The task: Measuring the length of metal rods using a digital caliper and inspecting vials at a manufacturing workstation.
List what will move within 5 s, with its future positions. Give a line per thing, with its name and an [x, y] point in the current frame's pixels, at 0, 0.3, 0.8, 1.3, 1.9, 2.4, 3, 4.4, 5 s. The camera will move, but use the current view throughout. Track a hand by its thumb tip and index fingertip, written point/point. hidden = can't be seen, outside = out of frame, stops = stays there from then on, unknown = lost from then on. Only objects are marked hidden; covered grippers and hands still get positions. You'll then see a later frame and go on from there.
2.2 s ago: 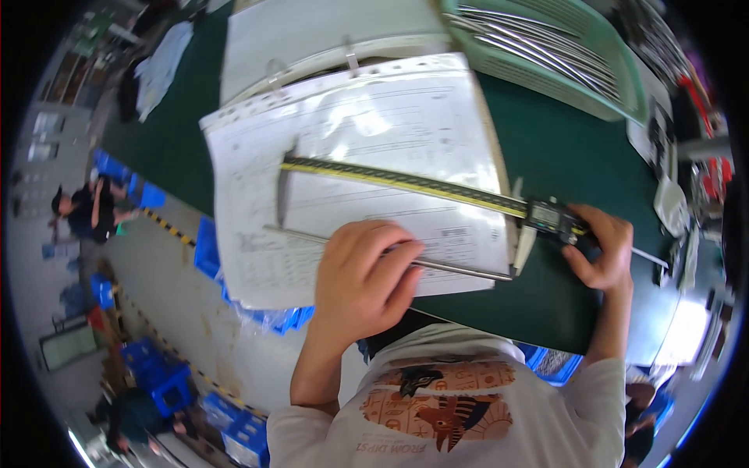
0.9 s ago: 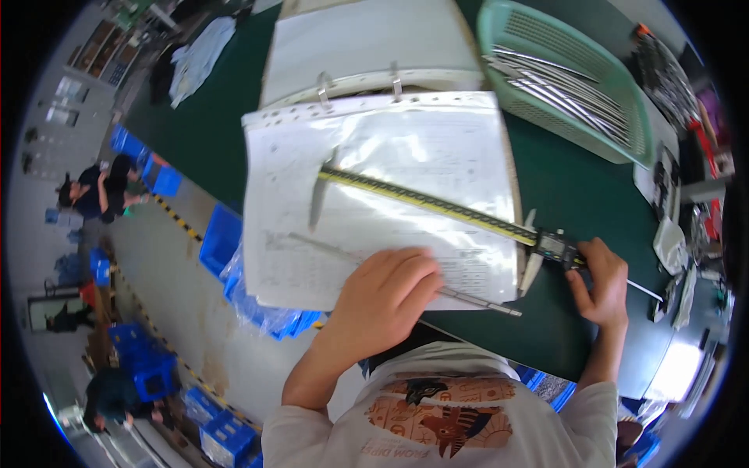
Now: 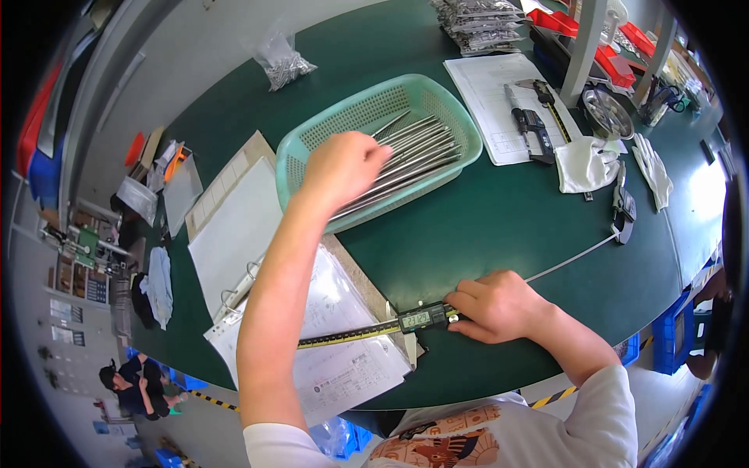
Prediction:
large digital caliper: [369, 332] [359, 332] [378, 302] [372, 291] [384, 188] [377, 277] [371, 297] [369, 323] [370, 330]
steel rod: hidden hidden [249, 91] [192, 385] [326, 378] [341, 370] [337, 374] [338, 389] [340, 392]
left hand: [377, 154]/[367, 165] [359, 150]/[357, 149] [249, 97]/[244, 98] [194, 385]/[160, 387] [342, 385]/[333, 377] [360, 379]/[355, 366] [357, 381]/[353, 369] [335, 395]/[336, 383] [334, 396]/[337, 384]
right hand: [453, 327]/[461, 307] [447, 325]/[448, 301] [467, 294]/[460, 278] [466, 286]/[463, 267] [515, 235]/[512, 208] [485, 291]/[482, 259] [467, 308]/[457, 269] [461, 323]/[459, 297] [455, 328]/[458, 302]

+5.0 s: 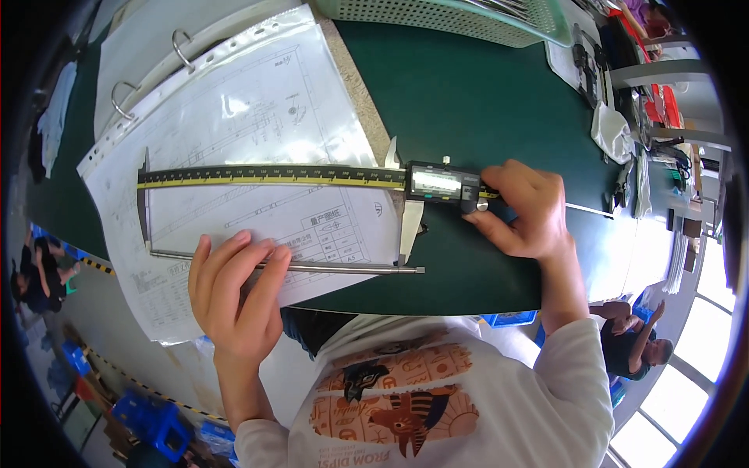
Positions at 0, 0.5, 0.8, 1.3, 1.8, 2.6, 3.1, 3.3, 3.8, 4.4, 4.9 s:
large digital caliper: [345, 177] [342, 179] [342, 178] [355, 172] [355, 170] [357, 174] [361, 156] [371, 168] stops
left hand: [271, 271]/[283, 252] [276, 271]/[277, 247] [275, 271]/[276, 247] [296, 265]/[299, 241] [303, 263]/[305, 242] [289, 263]/[292, 242] [308, 273]/[311, 262] stops
right hand: [469, 211]/[486, 180] [466, 228]/[479, 177] [469, 228]/[480, 177] [479, 222]/[491, 177] [484, 218]/[493, 178] [481, 213]/[487, 178] [498, 204]/[506, 168] [505, 207]/[516, 172] [500, 211]/[508, 176] stops

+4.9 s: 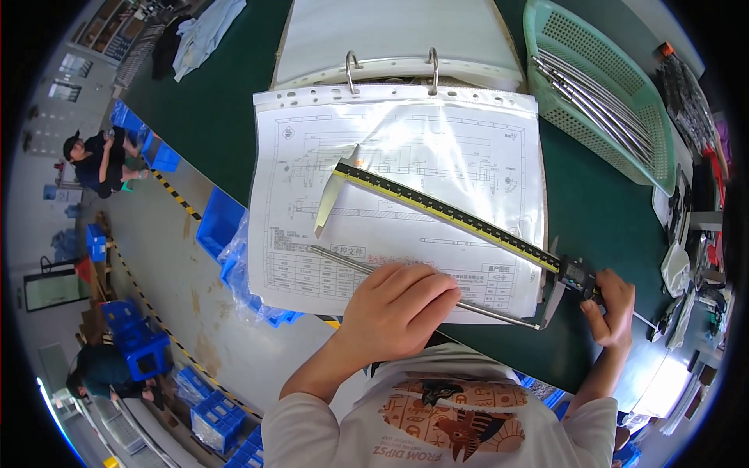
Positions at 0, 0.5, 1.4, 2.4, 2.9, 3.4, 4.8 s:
large digital caliper: [497, 236] [497, 243] [512, 296] [507, 286] [503, 275] [659, 192] [643, 198]
left hand: [436, 301]/[453, 291] [438, 304]/[452, 293] [322, 268]/[388, 226] [395, 303]/[407, 239] [455, 340]/[401, 214] [413, 316]/[397, 230] [432, 287]/[438, 275]
right hand: [580, 305]/[594, 282] [584, 312]/[599, 289] [623, 353]/[646, 320] [561, 316]/[585, 266] [487, 300]/[493, 245] [660, 203]/[678, 191] [664, 135]/[667, 137]

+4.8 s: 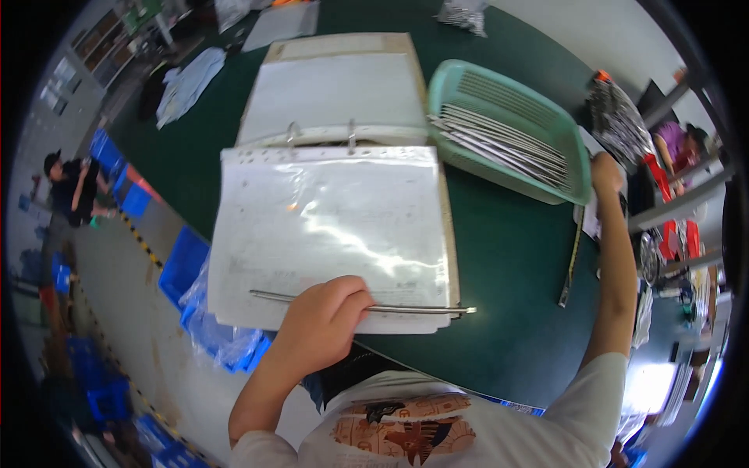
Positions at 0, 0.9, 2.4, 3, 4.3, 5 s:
white glove: [619, 275] [619, 275] [619, 275] [619, 275] [650, 298] [639, 317]
left hand: [362, 311]/[365, 299] [371, 321]/[383, 314] [505, 170]/[512, 155] [465, 137]/[490, 111] [479, 141]/[499, 123] [473, 142]/[494, 124]
right hand: [592, 159]/[598, 160] [473, 266]/[475, 261] [424, 273]/[430, 262] [649, 256]/[649, 260] [663, 284]/[662, 298] [629, 327]/[634, 326]

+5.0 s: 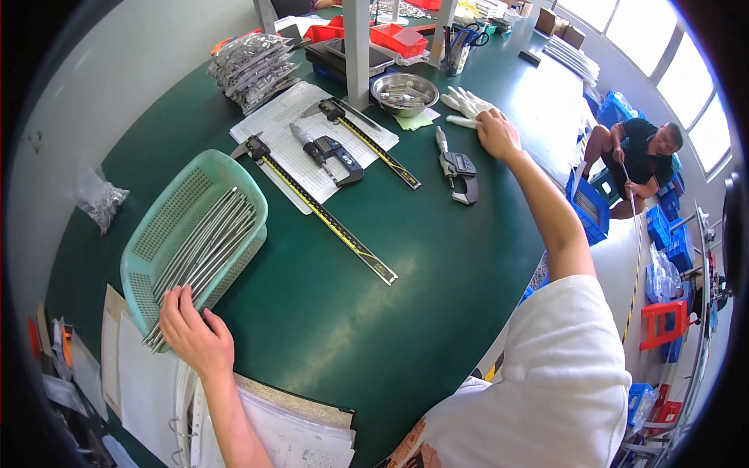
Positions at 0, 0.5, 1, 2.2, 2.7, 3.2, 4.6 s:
white glove: [470, 115] [475, 129] stops
steel bowl of vials: [404, 92] [400, 95] [419, 83] [296, 366] [291, 372] stops
clear vial with blue cap: hidden hidden hidden hidden [266, 322] [218, 330] [222, 387]
left hand: [200, 312]/[184, 287] [207, 311]/[187, 286] [211, 307]/[193, 282] [237, 324]/[245, 323] [223, 340]/[230, 334] [237, 342]/[215, 331] [195, 377]/[203, 354]
right hand: [477, 128]/[479, 119] [425, 120]/[425, 101] [433, 110]/[442, 98] [303, 323]/[294, 315] [260, 321]/[251, 311] [216, 317]/[202, 313] [285, 343]/[287, 334]

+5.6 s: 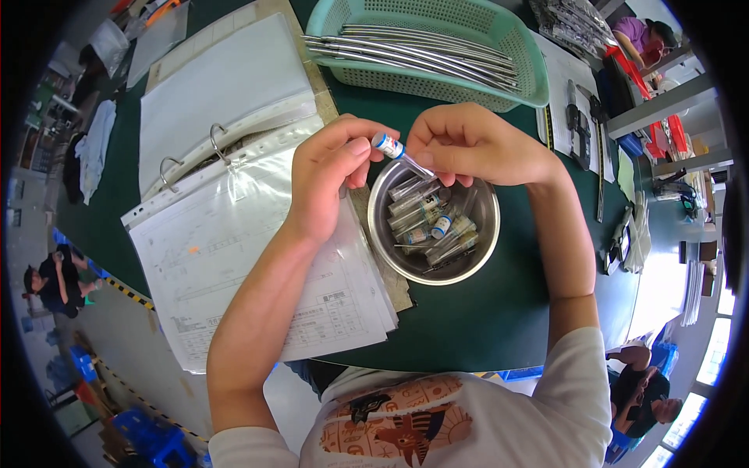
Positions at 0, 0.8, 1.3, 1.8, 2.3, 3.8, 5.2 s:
clear vial with blue cap: hidden [340, 145] [338, 143] [336, 142] [345, 143] hidden [294, 168]
clear vial with blue cap: [401, 156] [442, 100] [558, 75] [548, 66] [530, 51] [326, 156] [314, 154]
thin metal pin: [414, 246] [414, 246] [414, 246] [414, 246] [414, 246] [414, 246] [403, 147]
left hand: [362, 140]/[385, 132] [369, 141]/[374, 130] [361, 143]/[369, 129] [359, 144]/[367, 129] [371, 138]/[379, 126] [332, 113]/[337, 100] [356, 141]/[357, 135]
right hand: [419, 159]/[418, 167] [438, 110]/[436, 99] [552, 77]/[556, 71] [524, 89]/[525, 83] [527, 71]/[529, 59] [457, 217]/[463, 214] [456, 149]/[447, 145]

